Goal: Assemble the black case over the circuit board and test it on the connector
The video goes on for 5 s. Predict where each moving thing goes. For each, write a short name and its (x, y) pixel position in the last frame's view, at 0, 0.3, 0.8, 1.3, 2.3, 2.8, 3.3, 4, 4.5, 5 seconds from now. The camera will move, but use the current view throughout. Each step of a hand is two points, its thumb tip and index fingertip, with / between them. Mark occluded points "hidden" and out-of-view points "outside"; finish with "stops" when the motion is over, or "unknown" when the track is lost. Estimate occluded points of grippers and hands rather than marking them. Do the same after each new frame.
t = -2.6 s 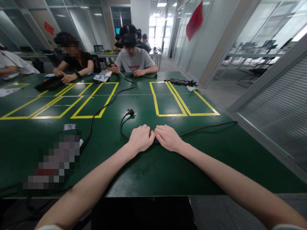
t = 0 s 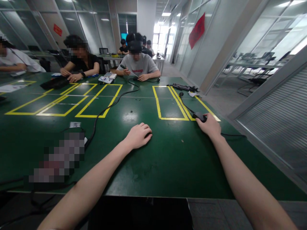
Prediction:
circuit board with black power cord: (201, 118) (201, 118) (201, 119) (201, 117) (158, 136) (158, 137) (152, 136) (151, 144) stops
black case top cover: (201, 116) (201, 117) (203, 116) (205, 118) (156, 128) stops
black case bottom shell: (200, 119) (200, 120) (199, 119) (197, 118) (159, 145) (156, 146) (156, 146) (156, 146) (154, 144) (153, 145)
left hand: (151, 135)/(151, 135) (151, 135)/(151, 135) (152, 136)/(152, 135) (152, 136)/(152, 135) (155, 142)/(155, 132) (151, 137)/(153, 136) (145, 138)/(143, 138) (145, 144)/(143, 142) (149, 143)/(145, 142) (149, 144)/(144, 143)
right hand: (196, 119)/(202, 116) (197, 119)/(201, 116) (199, 117)/(205, 114) (200, 118)/(202, 116) (160, 139)/(157, 134) (160, 141)/(156, 135) (154, 140)/(149, 133) (160, 142)/(160, 144) (161, 139)/(162, 142) (161, 139)/(165, 144)

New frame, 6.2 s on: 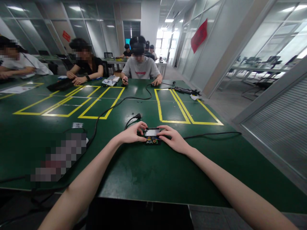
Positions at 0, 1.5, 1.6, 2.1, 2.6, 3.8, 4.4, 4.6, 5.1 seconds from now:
circuit board with black power cord: (152, 141) (152, 141) (153, 141) (156, 143) (160, 145) (158, 138) (159, 142) (161, 143) (191, 113)
black case top cover: (152, 132) (152, 139) (153, 139) (155, 141) (157, 144) (157, 137) (158, 140) (161, 141) (191, 112)
black case bottom shell: (152, 144) (152, 144) (153, 143) (156, 146) (160, 149) (158, 141) (160, 145) (161, 145) (190, 114)
left hand: (146, 141)/(147, 129) (151, 140)/(148, 137) (153, 139)/(149, 138) (163, 141)/(150, 145) (160, 134)/(154, 142) (159, 142)/(157, 137) (160, 146)/(154, 141) (160, 148)/(156, 142) (153, 136)/(156, 133)
right hand: (160, 136)/(156, 137) (157, 139)/(155, 135) (157, 141)/(155, 138) (156, 146)/(158, 144) (157, 143)/(160, 147) (159, 141)/(158, 138) (163, 145)/(163, 140) (162, 145)/(165, 141) (191, 113)/(198, 117)

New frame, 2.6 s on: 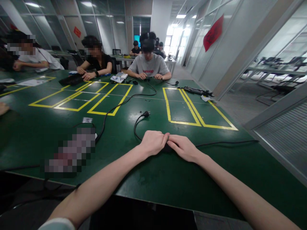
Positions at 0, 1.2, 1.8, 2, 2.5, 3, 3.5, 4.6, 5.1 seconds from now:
circuit board with black power cord: (167, 146) (166, 139) (167, 143) (169, 143) (203, 115) (211, 121) (206, 124) stops
black case top cover: (167, 144) (166, 137) (168, 141) (170, 142) (204, 113) (211, 120) (213, 122) (211, 120) (211, 120)
black case bottom shell: (166, 149) (165, 141) (167, 145) (169, 146) (201, 116) (209, 123) (205, 126) stops
left hand: (169, 134)/(161, 142) (166, 143)/(165, 137) (167, 146)/(162, 141) (168, 148)/(163, 142) (161, 136)/(164, 133) (162, 139)/(163, 139) stops
right hand: (165, 143)/(167, 148) (168, 142)/(166, 138) (172, 146)/(172, 141) (171, 146)/(174, 142) (204, 114)/(210, 119) (208, 122)/(216, 124) (215, 123)/(214, 125) (202, 125)/(207, 126) (203, 126)/(206, 126)

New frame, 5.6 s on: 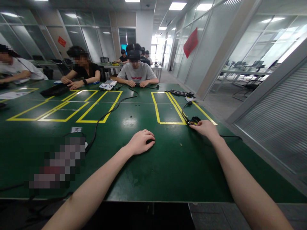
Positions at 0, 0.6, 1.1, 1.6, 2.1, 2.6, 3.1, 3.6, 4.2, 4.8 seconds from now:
circuit board with black power cord: (192, 123) (200, 121) (175, 127) (154, 148) (153, 141) (151, 139) (153, 146) (153, 145) stops
black case top cover: (196, 119) (197, 119) (175, 123) (154, 143) (151, 133) stops
black case bottom shell: (190, 125) (191, 125) (171, 132) (154, 149) stops
left hand: (154, 142)/(155, 143) (154, 142)/(155, 143) (154, 141)/(156, 139) (156, 153)/(150, 145) (146, 141)/(145, 141) (145, 139)/(143, 139) (148, 148)/(146, 147) (148, 147)/(146, 147) (146, 146)/(145, 146) (144, 143)/(143, 146)
right hand: (189, 125)/(196, 129) (194, 122)/(199, 123) (174, 131)/(175, 126) (155, 153)/(151, 145) (154, 146)/(153, 139) (157, 137)/(156, 135) (162, 146)/(160, 147) (159, 141)/(163, 147) (159, 143)/(165, 148) (158, 140)/(162, 143)

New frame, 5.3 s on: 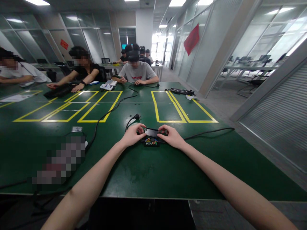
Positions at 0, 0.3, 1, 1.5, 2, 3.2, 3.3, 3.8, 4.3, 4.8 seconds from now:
circuit board with black power cord: (151, 142) (151, 142) (151, 142) (151, 142) (152, 143) (154, 144) (157, 143) (155, 141) (155, 139) (159, 140)
black case top cover: (151, 132) (151, 134) (152, 136) (153, 138) (152, 141) (154, 142) (157, 142) (155, 140) (155, 138) (158, 139)
black case bottom shell: (151, 145) (151, 145) (151, 145) (151, 145) (152, 146) (154, 147) (157, 146) (155, 143) (155, 141) (158, 142)
left hand: (146, 134)/(147, 128) (146, 136)/(146, 134) (145, 139)/(146, 135) (146, 136)/(147, 136) (151, 141)/(149, 140) (157, 149)/(155, 140) (156, 148)/(156, 139) (151, 142)/(154, 137) (154, 142)/(155, 134) (155, 143)/(156, 137)
right hand: (157, 135)/(158, 132) (158, 135)/(156, 131) (158, 138)/(156, 135) (158, 136)/(158, 138) (155, 142)/(154, 139) (156, 137)/(158, 142) (157, 135)/(160, 142) (156, 143)/(152, 139) (156, 142)/(154, 137) (158, 143)/(159, 140)

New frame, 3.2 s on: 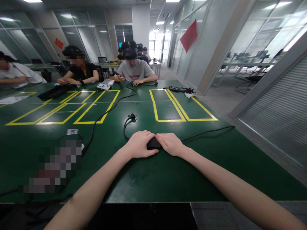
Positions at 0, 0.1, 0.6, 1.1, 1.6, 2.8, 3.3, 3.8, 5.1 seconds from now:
circuit board with black power cord: (153, 145) (156, 144) (154, 142) (154, 140) (158, 140) (199, 119) (199, 120) (207, 117) (203, 119)
black case top cover: (153, 143) (156, 142) (154, 140) (154, 138) (158, 139) (199, 118) (203, 116) (202, 117) (201, 118)
black case bottom shell: (153, 148) (156, 146) (154, 144) (154, 142) (158, 143) (198, 121) (198, 122) (198, 122) (195, 122)
left hand: (157, 150)/(154, 141) (155, 148)/(155, 140) (150, 143)/(153, 138) (153, 143)/(154, 135) (154, 144)/(155, 138) (154, 141)/(156, 139) (154, 143)/(156, 141) stops
right hand: (155, 138)/(157, 143) (156, 135)/(159, 142) (155, 144)/(151, 140) (156, 143)/(153, 137) (157, 144)/(158, 140) (196, 121)/(200, 118) (205, 118)/(205, 117) (200, 117)/(203, 117) (197, 121)/(200, 118)

